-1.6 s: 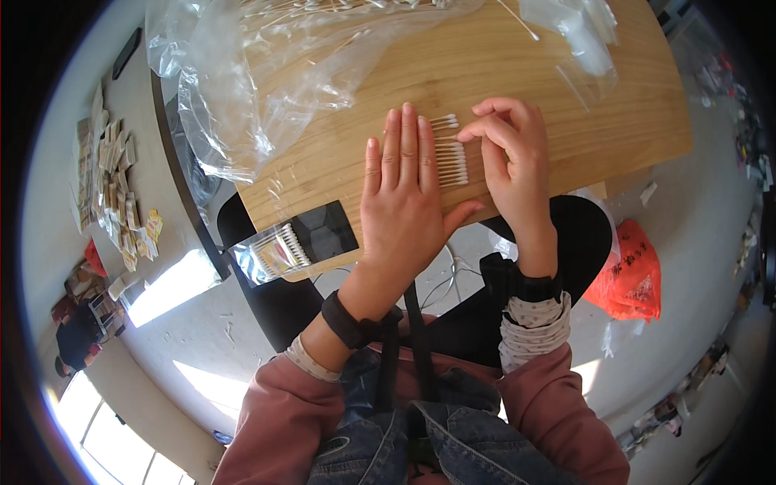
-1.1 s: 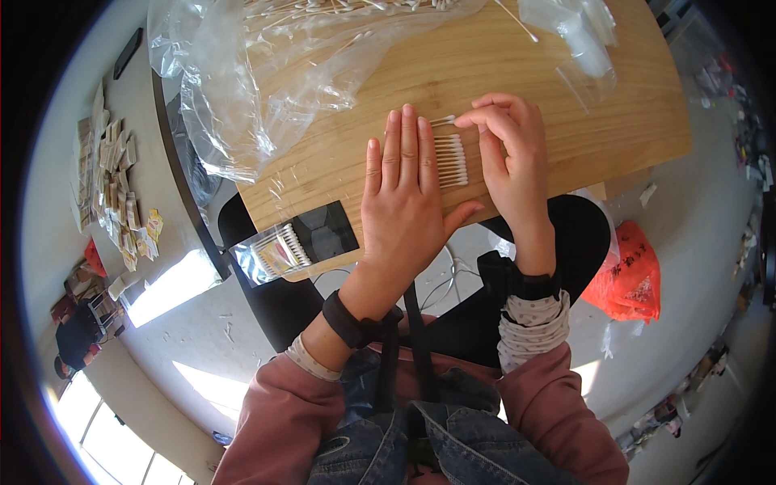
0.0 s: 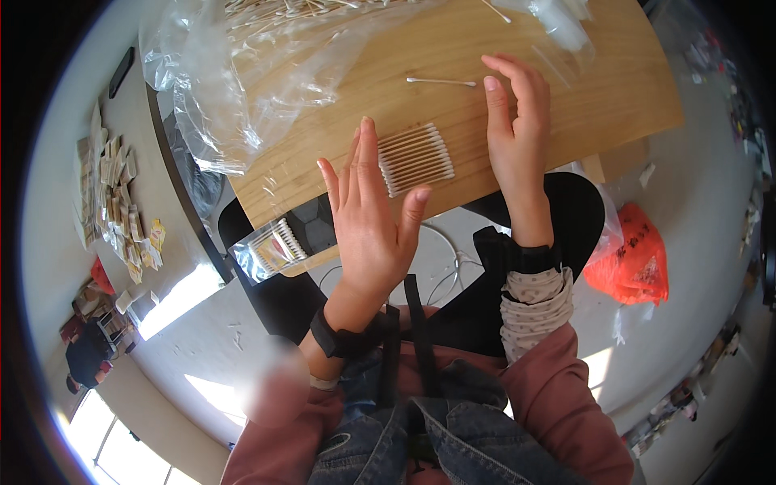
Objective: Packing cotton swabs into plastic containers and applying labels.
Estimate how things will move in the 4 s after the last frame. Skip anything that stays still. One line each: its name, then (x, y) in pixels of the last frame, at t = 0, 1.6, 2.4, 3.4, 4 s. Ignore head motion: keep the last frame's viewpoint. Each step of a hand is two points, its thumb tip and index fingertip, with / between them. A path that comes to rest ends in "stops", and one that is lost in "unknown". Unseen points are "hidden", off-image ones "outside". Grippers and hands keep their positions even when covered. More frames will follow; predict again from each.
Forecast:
row of cotton swabs: (415, 159) (423, 152) (431, 156) (418, 162) (416, 161)
single cotton swab: (441, 81) (441, 81) (441, 81) (403, 112) hidden
single cotton swab: (493, 7) (493, 7) (493, 7) (488, 5) (403, 134)
left hand: (436, 188)/(370, 123) (464, 203)/(392, 121) (475, 200)/(403, 120) (390, 116)/(385, 115) (323, 138)/(328, 104)
right hand: (483, 79)/(485, 63) (468, 114)/(466, 88) (481, 131)/(478, 118) (527, 36)/(525, 25) (438, 124)/(425, 119)

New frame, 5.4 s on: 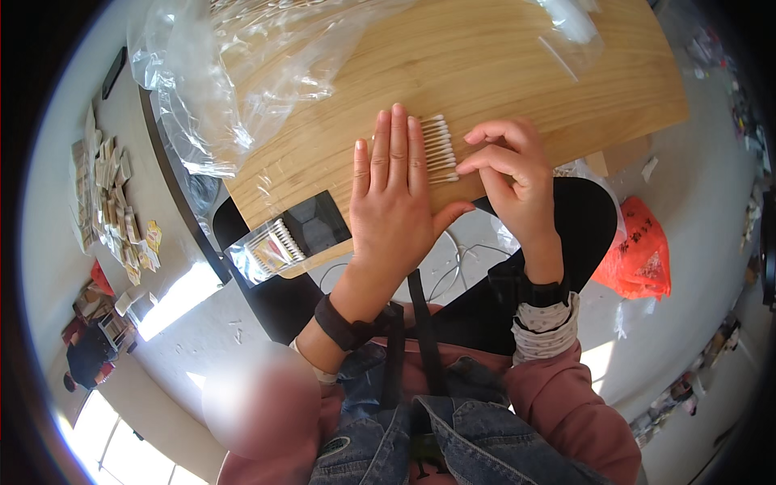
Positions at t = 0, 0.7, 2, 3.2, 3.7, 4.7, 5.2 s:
right hand: (478, 160)/(465, 166) (474, 146)/(461, 151) (478, 127)/(455, 121) (456, 130)/(460, 129) (462, 139)/(469, 137) (461, 13)/(468, 3) outside

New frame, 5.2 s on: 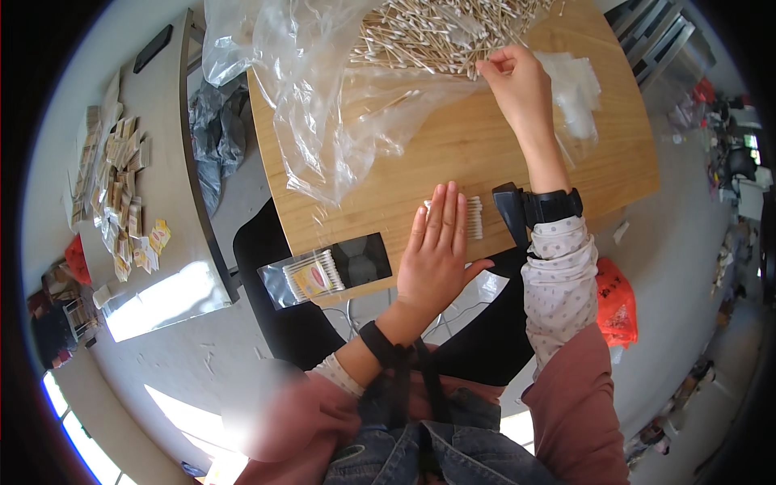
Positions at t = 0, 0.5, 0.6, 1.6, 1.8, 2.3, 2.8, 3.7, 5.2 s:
row of cotton swabs: (459, 217) (461, 218) (460, 218) (462, 214) (463, 214) (462, 213) (462, 214) (462, 214) (443, 229)
right hand: (474, 61)/(492, 61) (484, 56)/(486, 56) (488, 67)/(487, 66) (500, 203)/(488, 204) (497, 196)/(484, 197) (498, 200)/(487, 203) (494, 207)/(484, 212) (491, 213)/(487, 224) (456, 179)/(465, 154)

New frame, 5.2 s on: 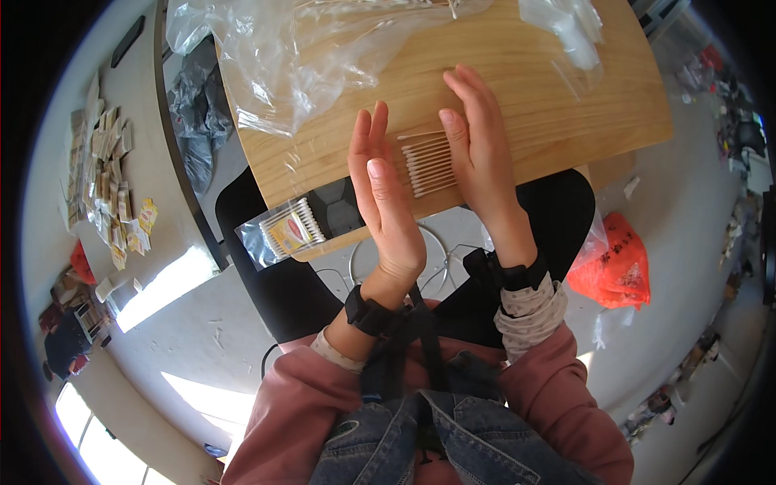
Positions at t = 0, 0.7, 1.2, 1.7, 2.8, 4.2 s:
row of cotton swabs: (429, 164) (417, 161) (366, 180) (368, 176) (331, 209) (305, 222)
clear swab packet with yellow label: (281, 232) (281, 232) (281, 232) (281, 232) (318, 214) (298, 223)
left hand: (367, 158)/(362, 108) (412, 227)/(397, 178) (307, 197)/(299, 149) (249, 191)/(244, 165) (274, 175)/(292, 200) (314, 244)/(283, 192)
right hand: (441, 108)/(449, 81) (414, 118)/(426, 95) (370, 131)/(357, 88) (365, 136)/(351, 94) (335, 163)/(310, 125) (330, 171)/(320, 121)

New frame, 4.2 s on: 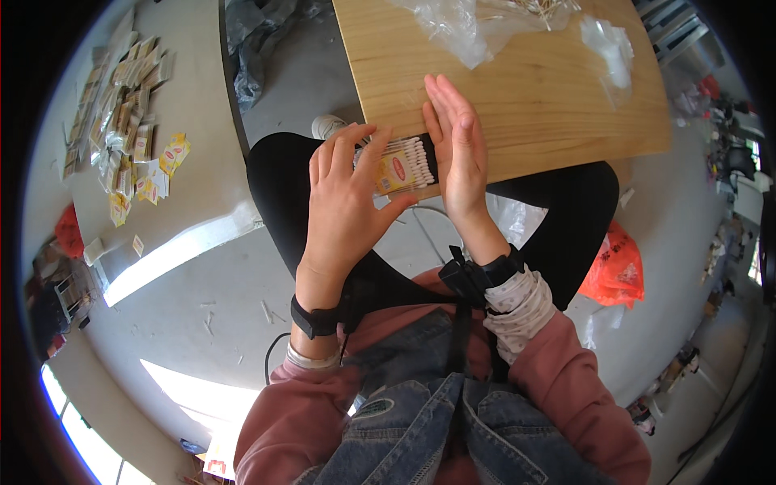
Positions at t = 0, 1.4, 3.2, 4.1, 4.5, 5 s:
bunch of cotton swabs: hidden hidden (550, 72) (554, 79) (532, 85) (551, 98)
clear swab packet with yellow label: (390, 169) (356, 175) stops
left hand: (400, 194)/(391, 130) (522, 94)/(538, 73) (507, 101)/(510, 45) (506, 88)/(511, 79) (485, 96)/(489, 92) (496, 84)/(488, 75)
right hand: (470, 112)/(442, 75) (542, 55)/(551, 37) (529, 86)/(533, 61) (539, 88)/(536, 74) (552, 86)/(552, 77) (532, 90)/(528, 78)

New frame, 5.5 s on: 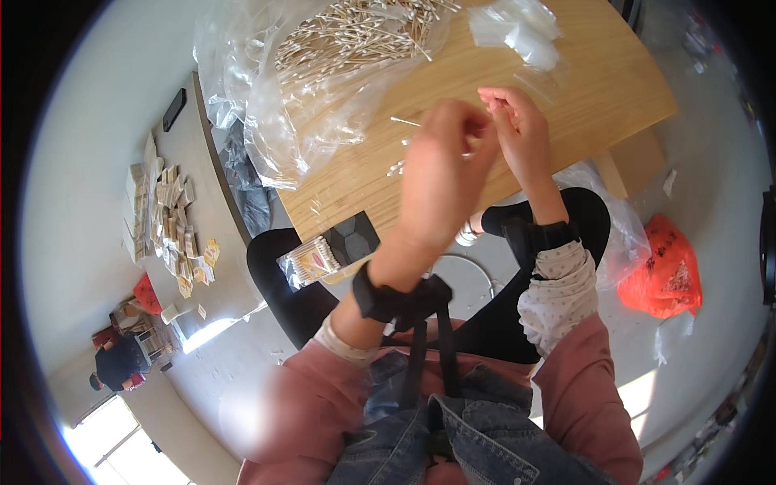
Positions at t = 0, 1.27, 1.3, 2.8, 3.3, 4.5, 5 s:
bunch of cotton swabs: (399, 164) (432, 144) (433, 144) (413, 151) (413, 151) (413, 149) (413, 143)
left hand: (495, 133)/(485, 126) (445, 175)/(398, 126) (445, 176)/(399, 127) (348, 158)/(344, 134) (354, 152)/(357, 123) (438, 193)/(376, 134) (455, 210)/(416, 142)
right hand: (490, 106)/(479, 94) (468, 101)/(460, 89) (464, 102)/(455, 90) (477, 99)/(450, 87) (447, 101)/(427, 91) (445, 159)/(451, 154) (450, 162)/(456, 161)

